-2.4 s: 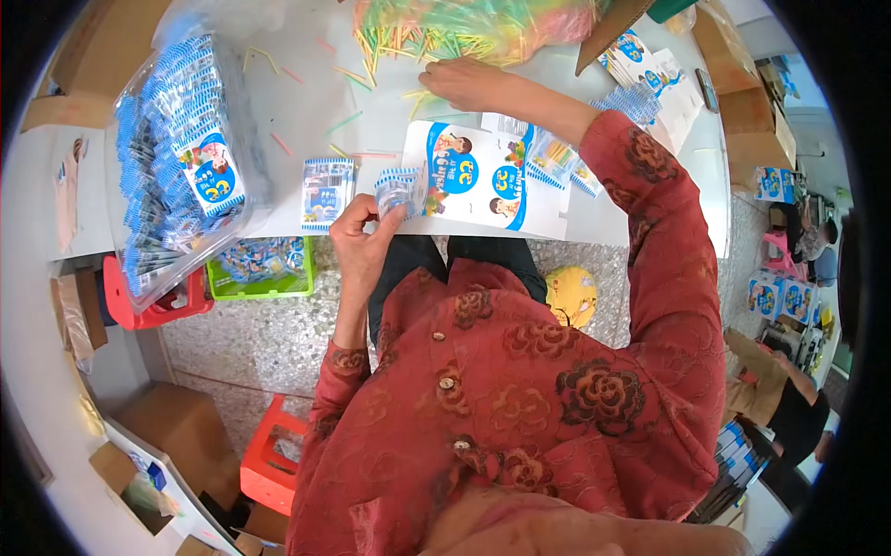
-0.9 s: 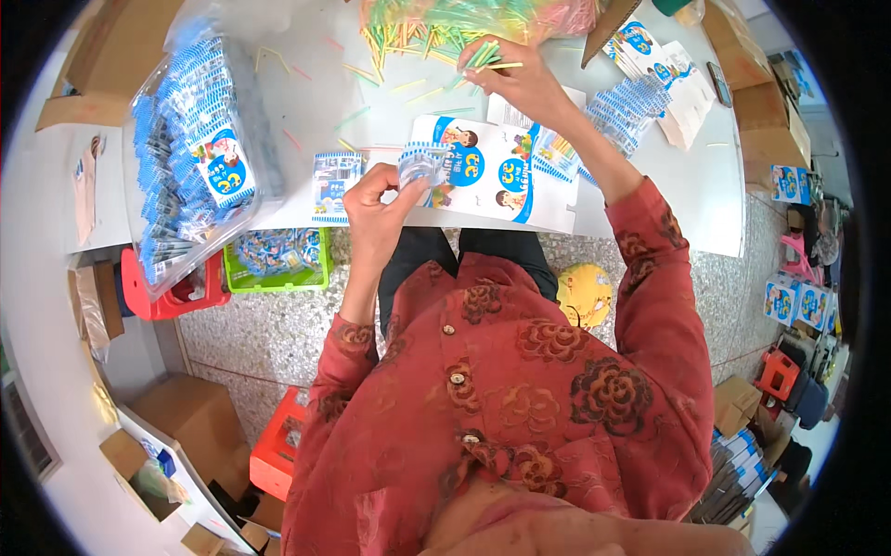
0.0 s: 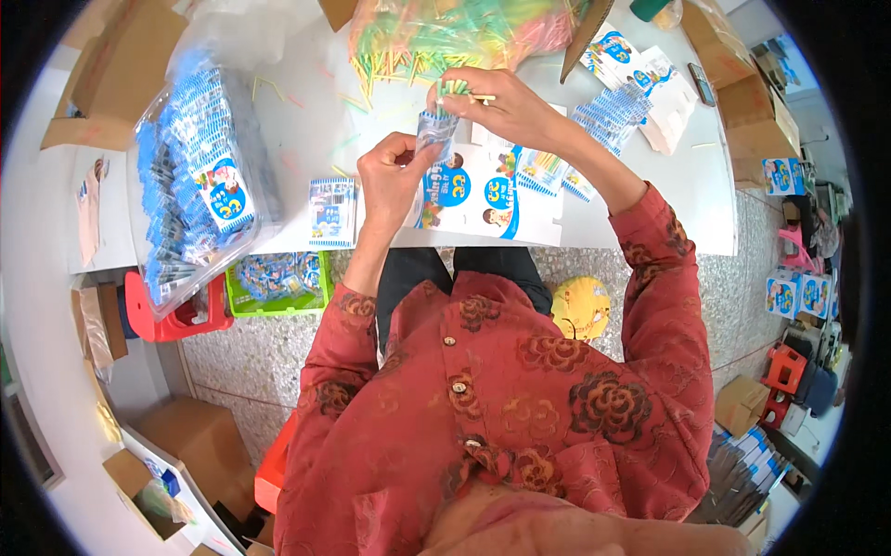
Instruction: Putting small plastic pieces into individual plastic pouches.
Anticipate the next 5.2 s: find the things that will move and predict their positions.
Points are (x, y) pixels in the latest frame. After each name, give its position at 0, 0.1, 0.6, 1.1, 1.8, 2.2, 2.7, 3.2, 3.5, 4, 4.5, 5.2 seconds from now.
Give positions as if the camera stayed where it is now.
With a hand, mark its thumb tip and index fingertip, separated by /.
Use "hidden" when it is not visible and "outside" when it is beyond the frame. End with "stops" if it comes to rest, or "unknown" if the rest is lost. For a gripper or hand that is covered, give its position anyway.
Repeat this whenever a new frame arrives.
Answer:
blue-striped clear plastic pouch: (436, 135) (439, 124) (443, 114) (445, 128) (436, 136) (429, 140) (427, 155) (434, 166) (429, 167) (430, 161) (435, 170) (440, 164)
bunch of green and yellow plastic sticks: (458, 92) (459, 80) (451, 85) (452, 103) (445, 103) (445, 109) (445, 127) (435, 143) (438, 151) (441, 152) (446, 177) (443, 176)
left hand: (434, 151)/(423, 154) (438, 141)/(425, 145) (441, 128)/(431, 129) (439, 133)/(439, 136) (426, 144)/(427, 143) (420, 152)/(420, 147) (418, 165)/(418, 157) (419, 175)/(418, 165) (423, 173)/(423, 164) (423, 174)/(425, 166) (429, 174)/(436, 171) (424, 167)/(428, 190)
right hand: (446, 108)/(440, 101) (442, 89)/(436, 89) (435, 71)/(413, 87) (428, 90)/(407, 96) (440, 70)/(402, 90) (440, 77)/(407, 90) (441, 92)/(406, 101) (425, 114)/(394, 118) (418, 141)/(394, 115) (428, 127)/(404, 116) (421, 140)/(396, 127) (442, 123)/(409, 89)

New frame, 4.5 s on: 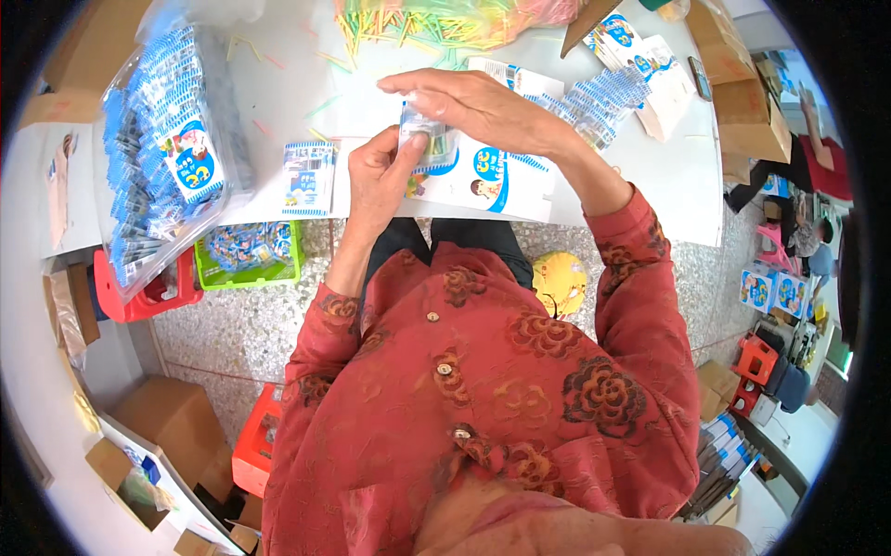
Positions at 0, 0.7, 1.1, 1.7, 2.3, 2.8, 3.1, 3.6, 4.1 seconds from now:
blue-striped clear plastic pouch: (425, 136) (433, 131) (417, 136) (390, 129) (393, 132) (386, 136) (390, 139) (410, 141) (404, 142)
bunch of green and yellow plastic sticks: (436, 145) (433, 143) (422, 149) (392, 143) (396, 146) (388, 149) (390, 149) hidden hidden
bunch of green and yellow plastic sticks: hidden hidden hidden hidden hidden (438, 15) (446, 14) (444, 81) (451, 96)
left hand: (418, 140)/(425, 138) (414, 133)/(416, 158) (401, 138)/(416, 150) (392, 149)/(392, 136) (396, 152)/(398, 139) (388, 156)/(390, 143) (391, 157)/(389, 149) (408, 159)/(407, 152) (405, 158)/(402, 155)
right hand: (416, 102)/(387, 88) (439, 86)/(405, 48) (427, 113)/(412, 83) (459, 55)/(445, 40) (466, 21)/(460, 12) (449, 21)/(440, 13) (443, 24)/(437, 15) (437, 104)/(423, 86) (447, 109)/(433, 97)

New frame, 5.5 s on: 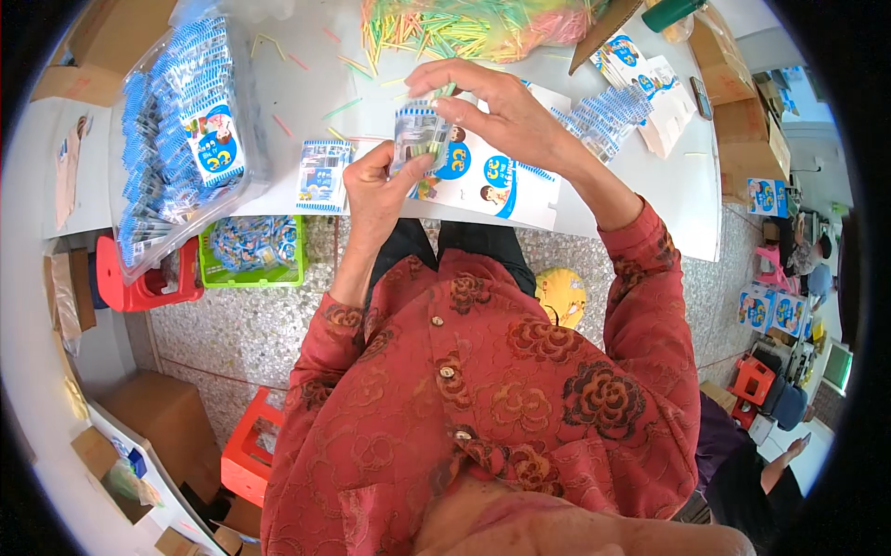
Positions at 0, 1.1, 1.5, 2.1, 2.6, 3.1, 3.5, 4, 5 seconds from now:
blue-striped clear plastic pouch: (420, 136) (484, 152) (546, 145) stops
blue-striped clear plastic pouch: (324, 175) (324, 175) (324, 175) (324, 175) (326, 171) (343, 167) (370, 162) (388, 150) (403, 165)
left hand: (425, 160)/(422, 154) (407, 158)/(416, 153) (322, 180)/(310, 165) (316, 176)/(301, 172) (302, 170)/(294, 166) (314, 165)/(312, 163) (361, 170)/(359, 165) (321, 159)/(330, 157) (395, 169)/(392, 172)
right hand: (439, 106)/(417, 94) (504, 144)/(504, 134) (567, 137)/(573, 129) (572, 129)/(579, 108) (496, 132)/(494, 114) (374, 146)/(375, 127) (377, 147)/(384, 138) (401, 134)/(404, 130) (414, 148)/(417, 146)

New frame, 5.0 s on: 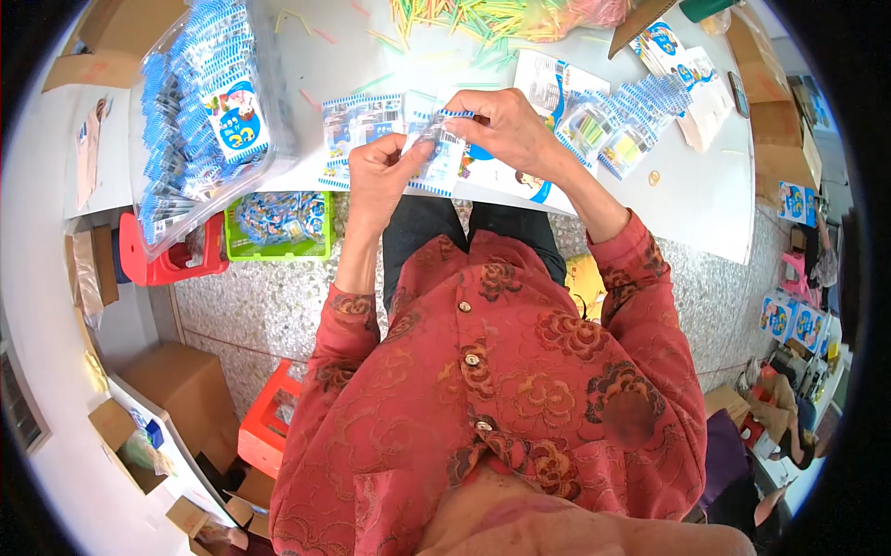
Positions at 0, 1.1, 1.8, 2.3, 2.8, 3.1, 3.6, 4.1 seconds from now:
blue-striped clear plastic pouch: (436, 143) (455, 148) (453, 160) (409, 145) (413, 144) (421, 147) stops
left hand: (428, 147)/(424, 150) (441, 162)/(426, 167) (451, 165)/(441, 162) (411, 151)/(408, 144) (413, 152)/(411, 145) (423, 155)/(421, 150) stops
right hand: (448, 126)/(451, 125) (462, 152)/(457, 135) (467, 153)/(461, 144) (474, 22)/(465, 19) (516, 3)/outside (514, 12)/(503, 4) (502, 17)/(486, 4) (505, 20)/(497, 14)

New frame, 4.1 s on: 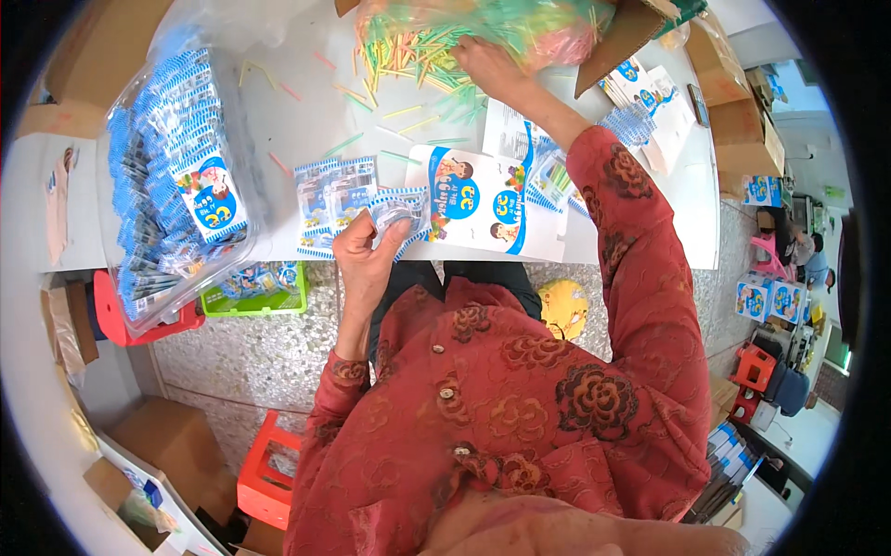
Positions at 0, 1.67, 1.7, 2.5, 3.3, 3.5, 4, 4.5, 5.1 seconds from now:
blue-striped clear plastic pouch: (400, 215) (421, 205) (421, 205) (417, 175) (410, 164) (408, 166) (393, 185) (391, 188) (361, 188)
bunch of mostly yellow plastic sticks: (454, 54) (446, 143) (446, 143) (429, 136) (417, 138) (411, 142) (392, 155) (397, 173) (375, 192)
left hand: (403, 223)/(400, 218) (418, 210)/(412, 209) (418, 210)/(412, 209) (417, 182)/(411, 181) (411, 176)/(410, 171) (410, 179)/(410, 169) (397, 195)/(397, 180) (389, 195)/(389, 179) (358, 196)/(359, 185)
right hand: (470, 62)/(462, 56) (434, 177)/(427, 167) (434, 177)/(427, 167) (433, 161)/(423, 148) (413, 110)/(403, 114) (429, 65)/(410, 77) (382, 121)/(375, 112) (386, 156)/(363, 135) (463, 144)/(437, 120)

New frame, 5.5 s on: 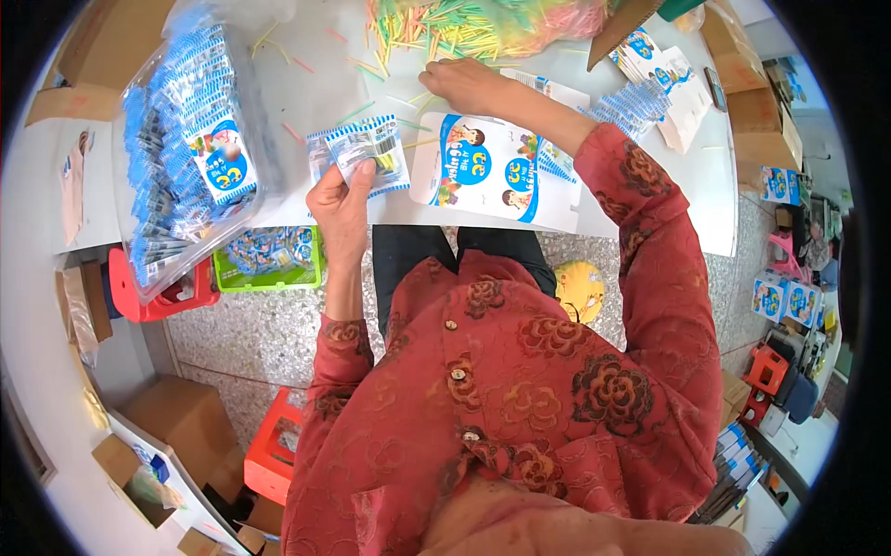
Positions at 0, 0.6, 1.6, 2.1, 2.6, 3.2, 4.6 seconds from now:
blue-striped clear plastic pouch: (369, 156) (390, 155) (341, 172) (356, 168) (378, 161) (413, 164) (430, 141)
bunch of mostly yellow plastic sticks: (383, 161) (402, 158) (351, 178) (367, 177) (389, 167) (420, 165) (434, 154)
small bunch of green and yellow plastic sticks: hidden hidden (412, 123) (395, 117) (413, 99) (465, 84) (454, 98)
left hand: (367, 164)/(368, 152) (387, 163)/(387, 151) (358, 181)/(342, 160) (373, 180)/(361, 161) (395, 171)/(382, 154) (421, 170)/(407, 161) (416, 146)/(427, 141)
right hand: (448, 92)/(433, 84) (449, 94)/(445, 86) (416, 135)/(410, 104) (413, 113)/(406, 108) (429, 105)/(418, 97) (452, 101)/(438, 90) (437, 71)/(402, 88)

